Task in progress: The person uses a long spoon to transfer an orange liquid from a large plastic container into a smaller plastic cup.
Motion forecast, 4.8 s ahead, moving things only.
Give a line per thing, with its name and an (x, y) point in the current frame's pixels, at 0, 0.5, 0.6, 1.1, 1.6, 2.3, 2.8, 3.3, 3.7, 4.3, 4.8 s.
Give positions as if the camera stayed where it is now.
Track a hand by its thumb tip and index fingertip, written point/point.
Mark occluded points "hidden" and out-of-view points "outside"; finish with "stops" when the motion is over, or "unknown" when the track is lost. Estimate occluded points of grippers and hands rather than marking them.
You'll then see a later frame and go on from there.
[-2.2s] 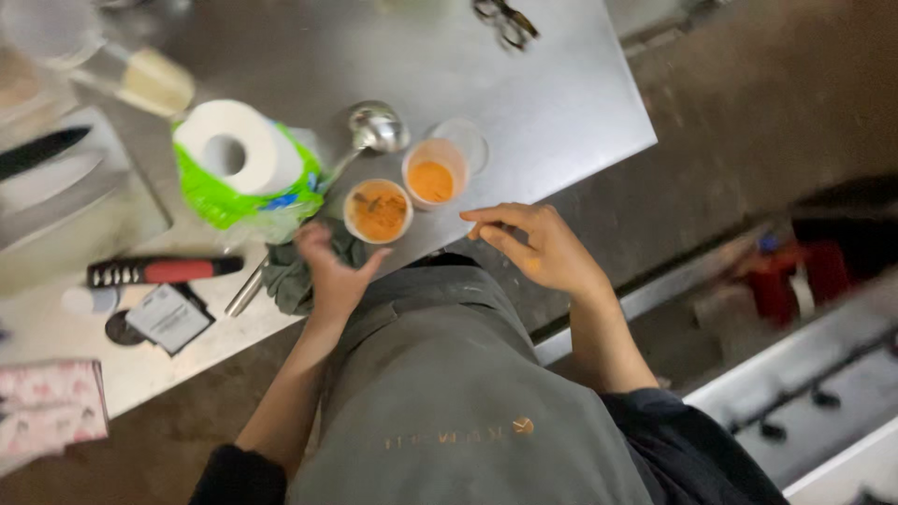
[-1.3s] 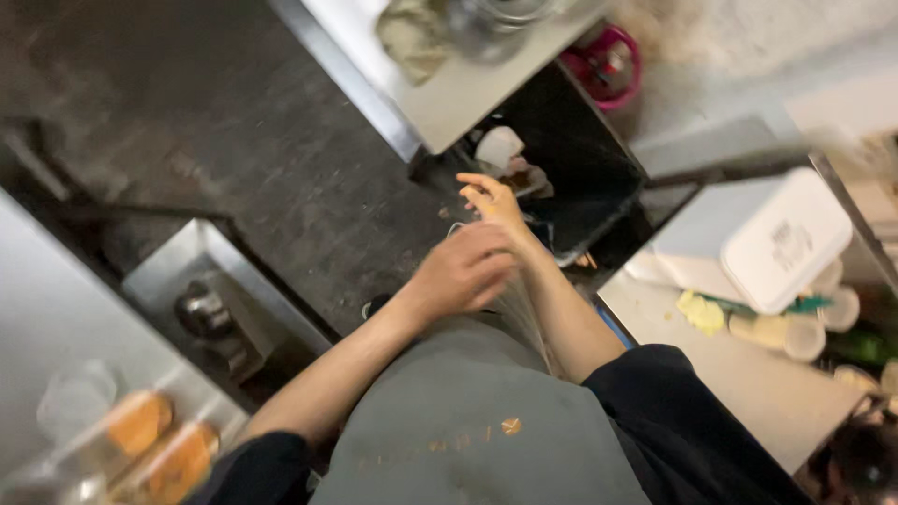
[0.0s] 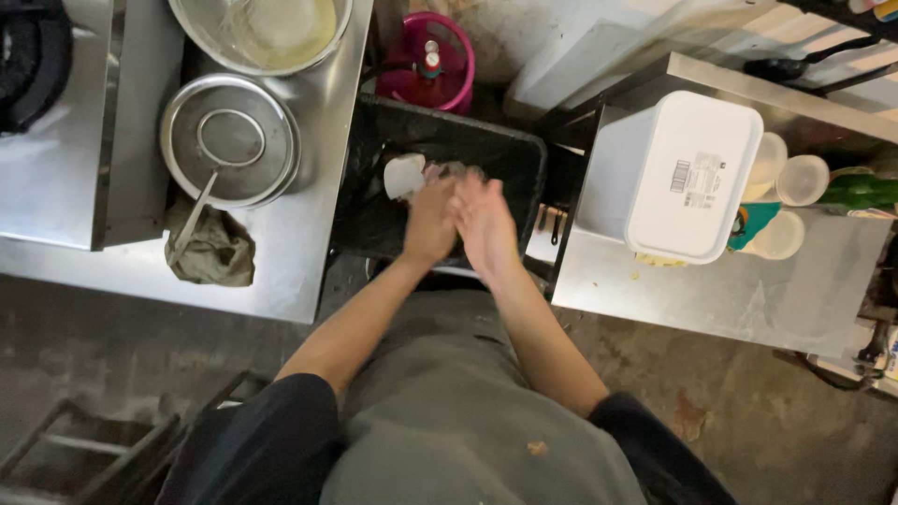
large clear plastic jar: outside outside outside outside outside (379, 107) (305, 89) (293, 36) (339, 48) (333, 73) (338, 84)
left hand: (452, 202)/(447, 175) (493, 254)/(502, 234) (475, 243)/(480, 236) (394, 304)/(399, 284) (455, 189)/(463, 187) (407, 160)/(318, 80) (309, 134)/(235, 13) (202, 62)/outside outside (296, 43)/(378, 17) (304, 53)/(374, 32)
right hand: (496, 183)/(465, 171) (450, 242)/(442, 210) (448, 269)/(434, 256) (468, 246)/(464, 225) (489, 231)/(491, 196) (381, 86)/(353, 63) (267, 38)/(238, 27) outside outside (442, 81)/(428, 75) (442, 101)/(398, 81)

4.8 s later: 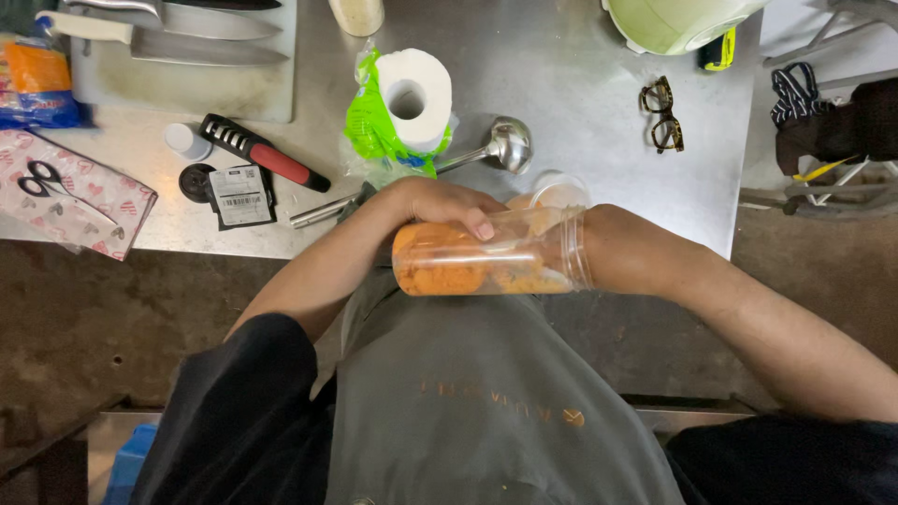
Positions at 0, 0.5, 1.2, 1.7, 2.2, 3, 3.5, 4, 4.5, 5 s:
large clear plastic jar: (491, 254) (496, 252) (493, 262) (491, 249) (494, 255) (488, 260) (490, 256) (489, 260) (484, 269) (476, 294)
left hand: (487, 242)/(515, 229) (484, 232)/(516, 232) (495, 220)/(517, 251) (496, 211)/(498, 233) (501, 214)/(501, 231) (501, 224)/(501, 244) (500, 216)/(508, 241) (501, 222)/(500, 245) (490, 228)/(492, 250) (484, 268)/(492, 291)
right hand: (555, 265)/(531, 255) (589, 254)/(540, 235) (585, 268)/(540, 257) (570, 277)/(549, 265) (580, 277)/(548, 266) (564, 276)/(553, 274) (571, 268)/(534, 241) (555, 275)/(544, 270) (556, 285)/(541, 274) (554, 328)/(529, 325)

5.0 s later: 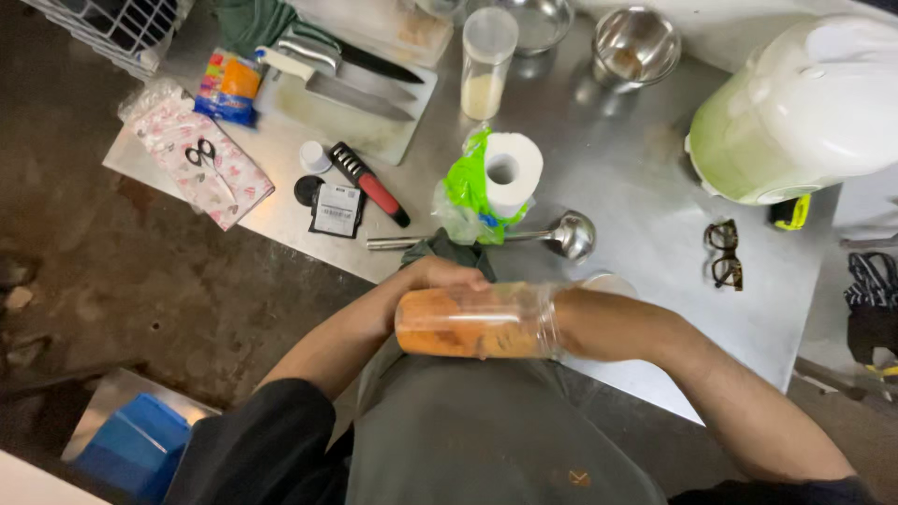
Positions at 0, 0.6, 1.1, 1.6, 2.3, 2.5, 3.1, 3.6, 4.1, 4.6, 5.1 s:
large clear plastic jar: (477, 321) (478, 266) (497, 250) (502, 260) (504, 257) (504, 258) (497, 248) (494, 256) (490, 247) (489, 241) (490, 255)
left hand: (488, 290)/(493, 315) (491, 227)/(496, 247) (501, 216)/(517, 250) (517, 227)/(516, 247) (516, 216)/(527, 243) (518, 225)/(542, 242) (506, 211)/(533, 236) (504, 212)/(517, 238) (499, 204)/(505, 231) (491, 196)/(508, 232) (495, 218)/(511, 245)
right hand: (550, 339)/(528, 335) (548, 274)/(524, 267) (563, 261)/(560, 261) (580, 277)/(565, 271) (570, 249)/(555, 242) (575, 274)/(564, 272) (565, 248)/(555, 255) (564, 239)/(558, 239) (556, 244)/(556, 252) (563, 240)/(557, 243) (569, 247)/(534, 230)

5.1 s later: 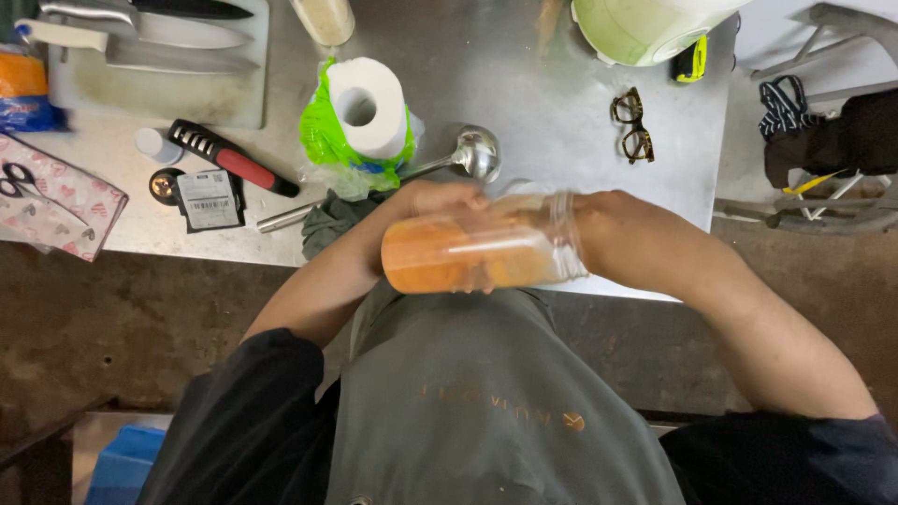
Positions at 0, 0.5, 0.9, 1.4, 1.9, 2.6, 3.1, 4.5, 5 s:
large clear plastic jar: (484, 247) (490, 249) (491, 260) (478, 231) (480, 252) (485, 225) (480, 224) (453, 201) (462, 208)
long thin metal spoon: hidden hidden hidden (532, 196) (539, 209) (546, 224) (549, 221) (542, 242) (545, 244)
left hand: (485, 209)/(505, 232) (496, 206)/(521, 249) (492, 221)/(505, 240) (469, 188)/(491, 207) (485, 228)/(507, 237) (456, 273)/(498, 186) (455, 258)/(470, 187) (447, 243)/(432, 164) (455, 246)/(440, 164)
right hand: (569, 246)/(528, 230) (559, 251)/(545, 249) (556, 282)/(548, 281) (575, 203)/(575, 198) (539, 248)/(547, 249) (576, 210)/(574, 213) (575, 215)/(570, 211) (550, 259)/(559, 251) (555, 273)/(560, 260)

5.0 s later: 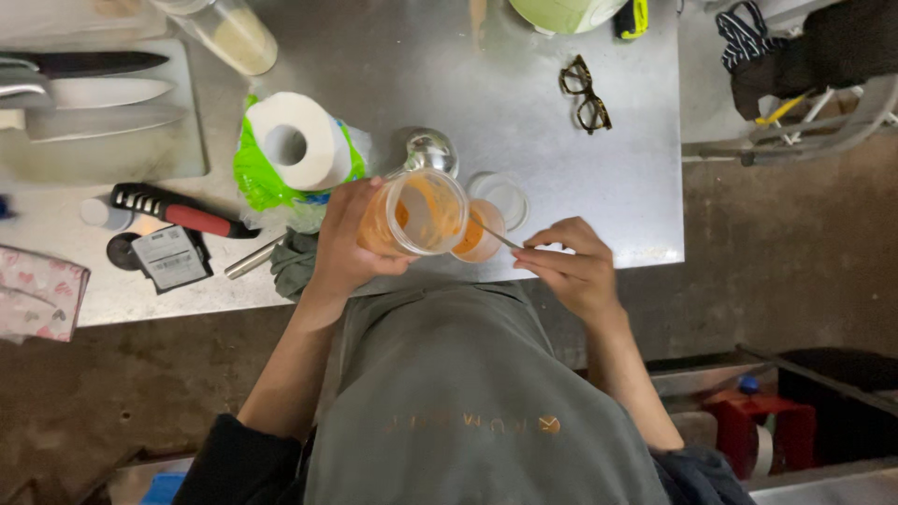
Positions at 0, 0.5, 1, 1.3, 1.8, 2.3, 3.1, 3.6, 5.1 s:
large clear plastic jar: (411, 217) (416, 238) (424, 254) (433, 240) (425, 229) (397, 218) (393, 235) (456, 258) (421, 230)
long thin metal spoon: (501, 238) (472, 234) (448, 252) (458, 242) (487, 222) (524, 203) (560, 234) hidden (508, 227)
left hand: (415, 256)/(374, 180) (402, 275)/(415, 175) (428, 290)/(456, 206) (421, 284)/(450, 194) (407, 273)/(417, 187) (389, 266)/(386, 179) (385, 261)/(391, 181) (453, 225)/(476, 234) (410, 270)/(402, 187)
right hand: (517, 265)/(519, 252) (494, 248)/(503, 238) (479, 261)/(477, 244) (486, 241)/(488, 239) (520, 213)/(518, 210) (568, 189)/(569, 189) (619, 253)/(624, 259) (504, 247)/(519, 237) (551, 224)/(554, 221)

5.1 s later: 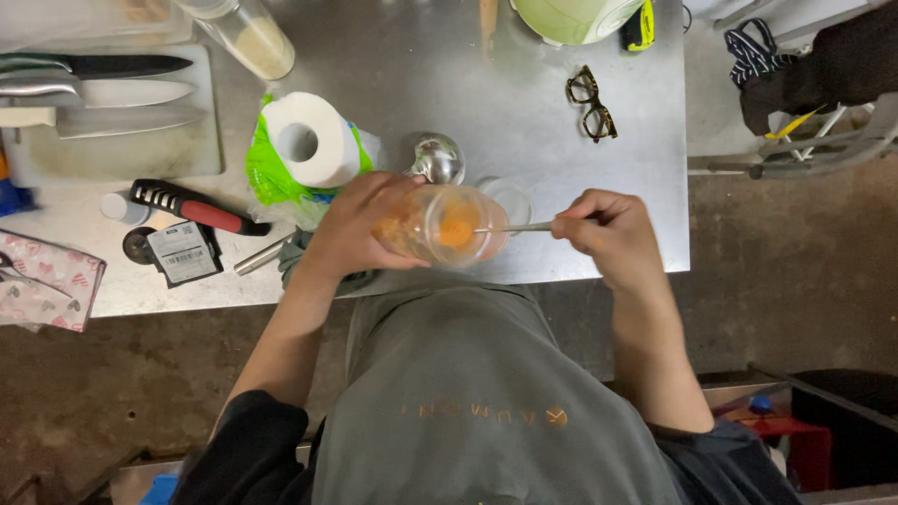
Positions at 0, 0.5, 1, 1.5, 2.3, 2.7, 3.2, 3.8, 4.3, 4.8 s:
large clear plastic jar: (435, 226) (392, 197) (414, 246) (454, 263) (443, 267) (453, 244) (446, 234) (392, 208) (419, 246) (465, 268)
long thin metal spoon: (519, 227) (523, 239) (588, 219) (537, 228) (470, 273) (500, 250) (518, 228) (525, 236) (637, 201) hidden
left hand: (423, 265)/(419, 183) (402, 254)/(364, 161) (381, 232)/(418, 202) (441, 225)/(478, 234) (446, 298)/(467, 245) (432, 297)/(453, 201) (427, 283)/(433, 189) (385, 251)/(383, 167) (396, 214)/(433, 212) (470, 221)/(495, 271)
right hand: (561, 225)/(564, 222) (547, 247)/(554, 248) (669, 211)/(669, 221) (592, 205)/(595, 212) (502, 287)/(507, 275) (535, 248)/(539, 244) (558, 222)/(561, 218) (550, 241)/(557, 242) (715, 232)/(722, 229) (529, 271)/(527, 255)

